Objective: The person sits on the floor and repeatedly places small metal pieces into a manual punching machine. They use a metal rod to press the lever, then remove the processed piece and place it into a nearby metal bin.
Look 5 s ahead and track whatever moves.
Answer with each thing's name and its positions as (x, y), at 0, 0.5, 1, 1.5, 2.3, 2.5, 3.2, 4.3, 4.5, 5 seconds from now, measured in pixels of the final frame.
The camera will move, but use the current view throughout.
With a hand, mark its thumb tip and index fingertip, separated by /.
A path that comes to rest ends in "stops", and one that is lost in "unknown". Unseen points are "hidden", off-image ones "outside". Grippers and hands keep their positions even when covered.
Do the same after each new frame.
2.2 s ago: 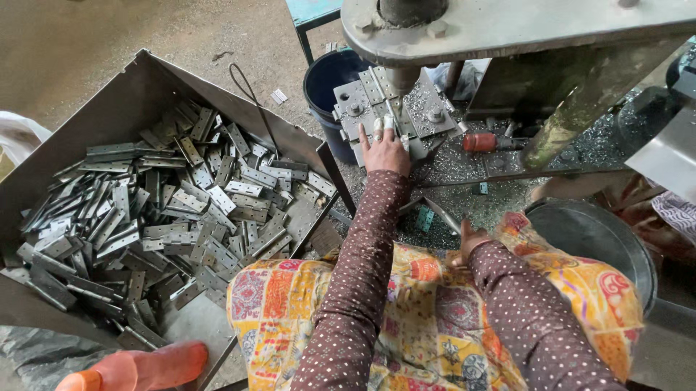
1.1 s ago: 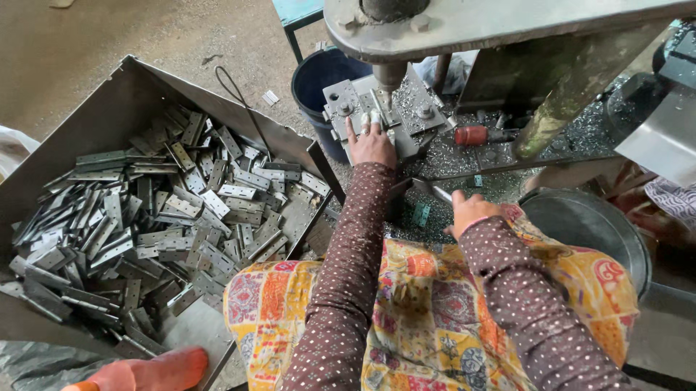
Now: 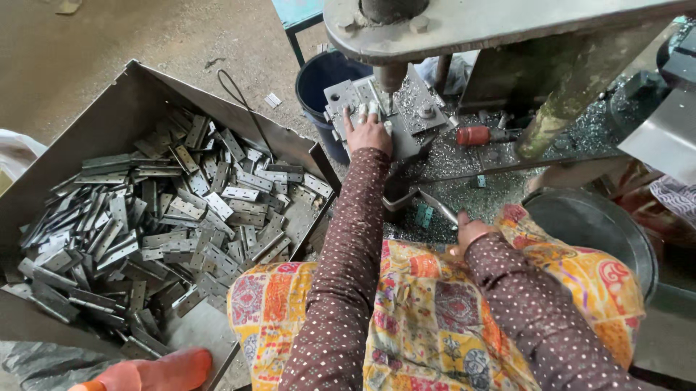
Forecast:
steel hinge with holes: (373, 96) (404, 159) (372, 134) (394, 142) (390, 127) (386, 125) (378, 103) stops
left hand: (382, 128)/(381, 133) (399, 178)/(398, 164) (384, 145)/(385, 127) (408, 174)/(391, 157) (399, 153)/(394, 155) (396, 149)/(392, 155) (388, 132)/(384, 133) (263, 188)/(255, 186) (235, 212)/(214, 209) (220, 213)/(210, 211)
right hand: (452, 251)/(466, 214) (447, 202)/(463, 194) (445, 202)/(463, 194) (446, 205)/(462, 199) (463, 234)/(473, 208) (467, 254)/(470, 224) (455, 250)/(469, 211) (459, 211)/(479, 209) (460, 214)/(478, 213) (457, 211)/(474, 213)

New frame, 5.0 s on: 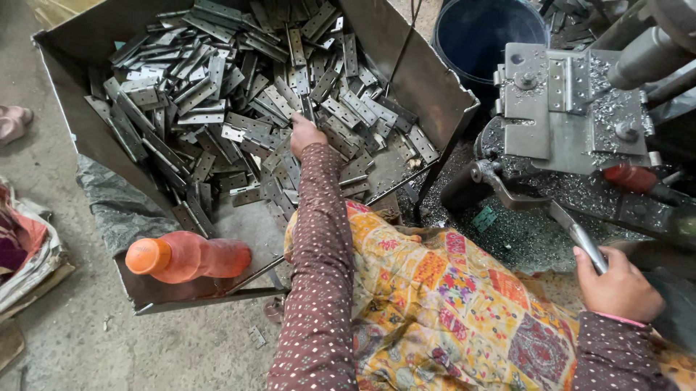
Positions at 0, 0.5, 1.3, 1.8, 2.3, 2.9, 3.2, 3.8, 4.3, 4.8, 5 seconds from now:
metal machine lever: (572, 228) (581, 237) (578, 231) (576, 234) (572, 232) (572, 230) (549, 246) (542, 239) (557, 233) (573, 228) (580, 228)
steel hinge with holes: (307, 110) (471, 137) (586, 144) (586, 140) (573, 129) (572, 123) (565, 125) (562, 102) (577, 87) (573, 94) (578, 147)
left hand: (309, 129)/(300, 122) (443, 154)/(440, 136) (571, 181)/(561, 161) (585, 173)/(567, 160) (568, 156)/(554, 154) (561, 160)/(550, 160) (559, 154)/(547, 154) (547, 140)/(543, 137) (565, 132)/(549, 140) (558, 143)/(546, 143) (559, 195)/(548, 183)
right hand: (584, 253)/(601, 264) (586, 257)/(603, 260) (581, 253)/(601, 252) (578, 251)/(600, 252) (573, 260)/(597, 256) (562, 278)/(598, 262) (547, 295)/(571, 266) (537, 290)/(565, 258) (561, 283)/(585, 258) (570, 259)/(597, 255) (578, 251)/(603, 253)

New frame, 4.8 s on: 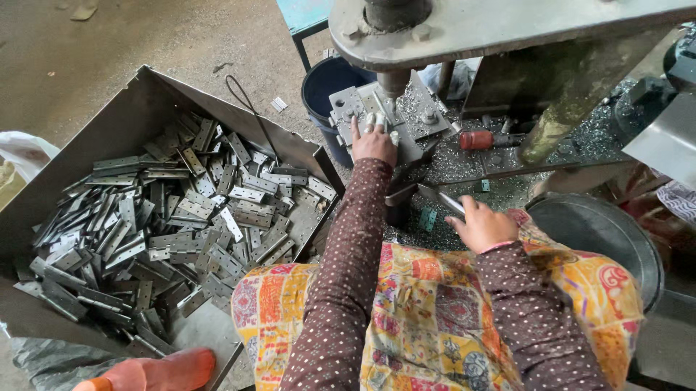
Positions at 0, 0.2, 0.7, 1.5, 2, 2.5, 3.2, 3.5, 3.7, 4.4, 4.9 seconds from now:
metal machine lever: (440, 197) (440, 195) (442, 198) (442, 199) (440, 198) (438, 208) (441, 208) (443, 196) (441, 209) (444, 200) (447, 213)
steel hinge with holes: (377, 106) (398, 140) (402, 162) (379, 142) (395, 135) (392, 124) (387, 117) (382, 110) (381, 109) (380, 97) (382, 101)
left hand: (390, 142)/(388, 145) (408, 178)/(402, 173) (393, 168)/(388, 157) (383, 169)/(376, 147) (400, 162)/(396, 158) (396, 148)/(390, 145) (398, 144)/(393, 151) (392, 138)/(390, 142) (392, 138)/(388, 139) (392, 139)/(392, 143) (398, 134)/(396, 138)
right hand: (451, 221)/(469, 208) (448, 213)/(467, 205) (449, 214)/(465, 204) (449, 214)/(467, 209) (450, 214)/(466, 206) (453, 256)/(468, 222) (461, 253)/(471, 219) (459, 240)/(474, 212) (457, 251)/(468, 212) (463, 246)/(476, 211) (462, 260)/(474, 218)

